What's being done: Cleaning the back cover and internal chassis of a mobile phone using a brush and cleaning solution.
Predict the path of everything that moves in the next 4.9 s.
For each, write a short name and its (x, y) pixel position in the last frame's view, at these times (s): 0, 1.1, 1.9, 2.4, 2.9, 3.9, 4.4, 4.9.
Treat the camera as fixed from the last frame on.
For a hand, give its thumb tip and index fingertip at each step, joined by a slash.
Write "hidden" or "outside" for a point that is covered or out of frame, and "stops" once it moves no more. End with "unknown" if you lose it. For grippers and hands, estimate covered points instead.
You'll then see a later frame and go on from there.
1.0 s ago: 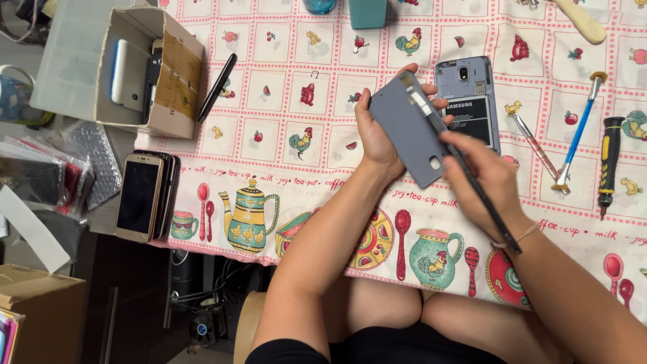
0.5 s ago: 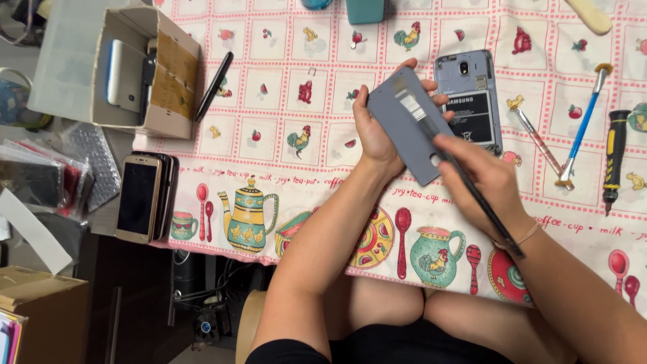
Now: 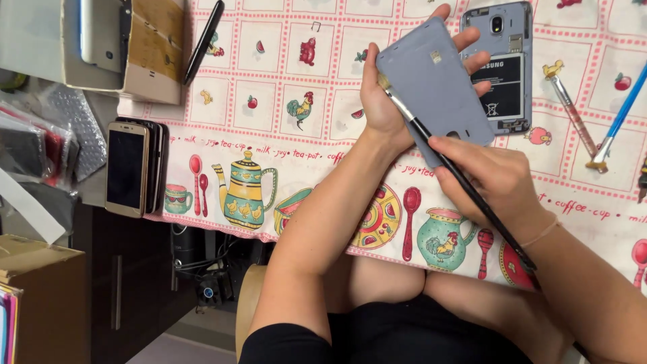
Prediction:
blue-gray phone back cover: (435, 91) (432, 82) (425, 66) (412, 63) (413, 64) (407, 60) stops
long black-handled brush: (455, 172) (487, 151) (499, 137) (458, 166) (494, 144) (499, 170) (545, 167) (548, 181)
left hand: (372, 44)/(448, 8) (387, 56)/(454, 9) (366, 50)/(450, 12) (351, 52)/(444, 22) (355, 50)/(448, 16) (347, 37)/(434, 13) (349, 34)/(433, 15) (350, 32)/(438, 16)
right hand: (447, 163)/(439, 140) (469, 151)/(462, 124) (478, 134)/(480, 106) (447, 161)/(439, 134) (473, 139)/(471, 111) (471, 156)/(460, 135) (530, 157)/(516, 138) (513, 154)/(497, 141)

